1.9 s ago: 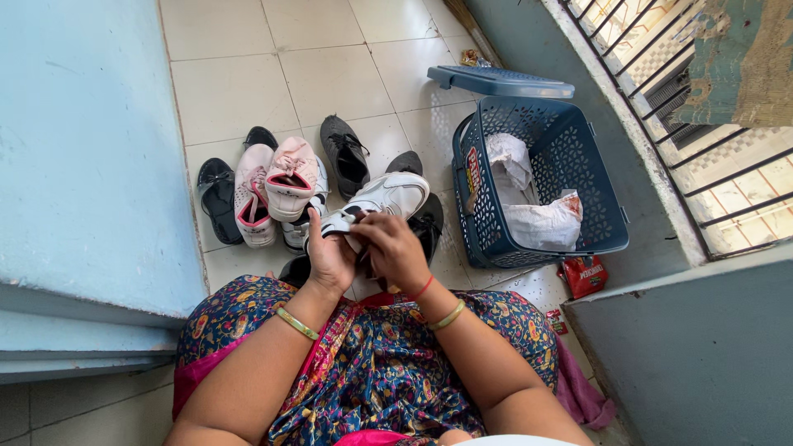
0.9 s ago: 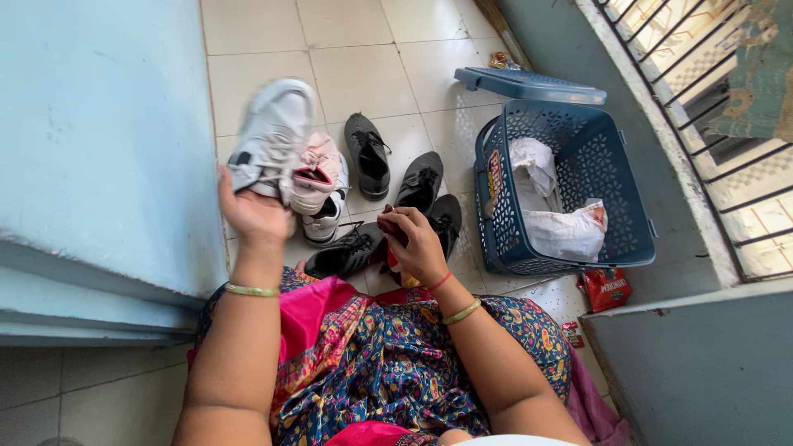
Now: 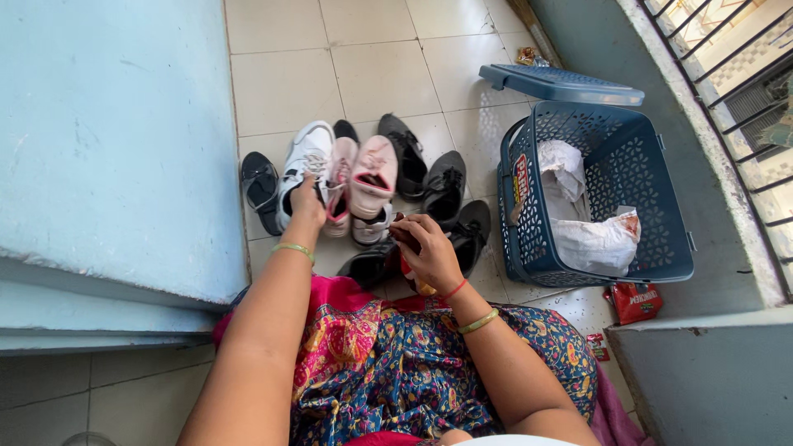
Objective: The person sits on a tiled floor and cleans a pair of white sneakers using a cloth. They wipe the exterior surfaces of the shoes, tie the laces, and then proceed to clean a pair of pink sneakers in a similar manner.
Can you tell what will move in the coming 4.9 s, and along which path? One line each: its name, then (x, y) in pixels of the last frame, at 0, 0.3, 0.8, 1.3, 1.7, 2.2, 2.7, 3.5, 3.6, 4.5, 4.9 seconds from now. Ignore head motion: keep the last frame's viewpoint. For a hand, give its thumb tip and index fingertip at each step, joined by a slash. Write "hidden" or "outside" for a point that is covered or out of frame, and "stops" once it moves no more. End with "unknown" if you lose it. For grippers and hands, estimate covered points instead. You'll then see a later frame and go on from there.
white sneaker with black trim: (306, 167) (358, 163) (304, 156) (310, 174) (310, 174) (310, 174) (311, 159) (276, 175) stops
brown and orange cloth: (409, 250) (409, 248) (407, 249) (407, 252) (407, 248) (406, 246) (406, 247) (420, 257) (424, 258) (431, 267) (426, 265)
pink sneaker: (341, 183) (341, 183) (341, 183) (341, 183) (341, 183) (341, 183) (341, 183) (423, 161) (417, 169) hidden hidden
black sandal: (260, 190) (260, 190) (260, 190) (253, 179) (255, 177) (337, 118) (348, 153) stops
left hand: (309, 170)/(319, 171) (345, 165)/(354, 161) (283, 162)/(293, 153) (273, 138)/(266, 137) (283, 204)/(235, 206) (338, 149)/(303, 137) (342, 182)/(317, 149) (395, 206)/(380, 208) (399, 224)/(383, 219) (390, 269)/(397, 253) (385, 226)/(407, 227)
right hand: (399, 245)/(396, 224) (400, 246)/(395, 225) (399, 250)/(391, 229) (399, 249)/(392, 229) (399, 247)/(392, 228) (398, 246)/(391, 226) (397, 246)/(390, 228) (411, 224)/(409, 208) (415, 221)/(415, 205) (458, 207)/(438, 196) (437, 212)/(440, 199)

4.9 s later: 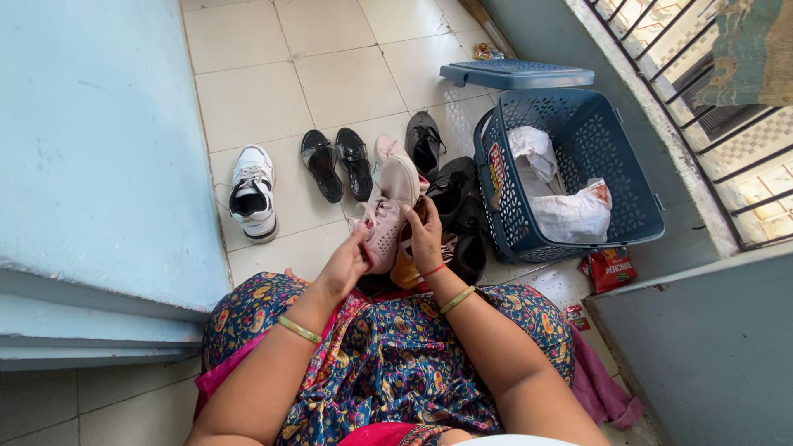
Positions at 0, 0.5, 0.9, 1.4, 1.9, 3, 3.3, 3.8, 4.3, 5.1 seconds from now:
brown and orange cloth: (406, 258) (400, 253) (405, 246) (386, 253) (377, 257) (416, 212) (405, 234) (399, 227) (419, 246) (417, 238)
pink sneaker: (389, 213) (374, 196) (367, 195) (362, 196) (362, 192) (376, 213) (370, 215) (367, 230) stops
left hand: (360, 225)/(383, 224) (347, 211)/(356, 206) (353, 226)/(350, 210) (350, 225)/(355, 208) (344, 225)/(357, 207) (374, 239)/(371, 236) (367, 236)/(366, 238) (388, 258)/(390, 241) (386, 264)/(392, 248) (383, 250)/(389, 235)
right hand: (409, 207)/(411, 194) (409, 215)/(401, 199) (407, 206)/(414, 193) (380, 242)/(373, 226) (372, 261)/(364, 247) (407, 213)/(414, 195) (409, 212)/(403, 197) (398, 225)/(394, 207) (420, 198)/(420, 178) (407, 204)/(408, 189)

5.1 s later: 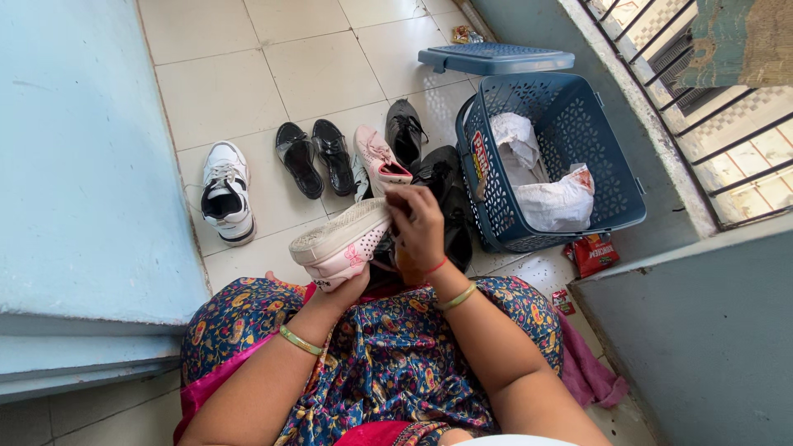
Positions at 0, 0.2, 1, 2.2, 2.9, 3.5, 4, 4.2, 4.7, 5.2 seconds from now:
brown and orange cloth: (401, 242) (350, 257) (361, 247) (340, 233) (394, 252) (397, 249) (391, 231) (390, 245) (398, 257) (407, 241)
pink sneaker: (346, 240) (340, 238) (335, 238) (362, 212) (358, 216) (347, 213) (347, 231) stops
left hand: (366, 253)/(373, 236) (374, 259)/(377, 232) (346, 231)/(364, 238) (290, 220)/(340, 210) (280, 216)/(343, 205) (285, 222)/(336, 202) (323, 231)/(350, 228) (330, 235)/(348, 244) (320, 227)/(353, 234) (307, 218)/(345, 220)
right hand: (390, 206)/(390, 190) (346, 264)/(342, 242) (359, 252)/(358, 220) (351, 252)/(336, 238) (404, 207)/(406, 185) (402, 221)/(399, 198) (387, 223)/(387, 201) (386, 227)/(383, 208) (396, 221)/(394, 221) (420, 209)/(401, 200)

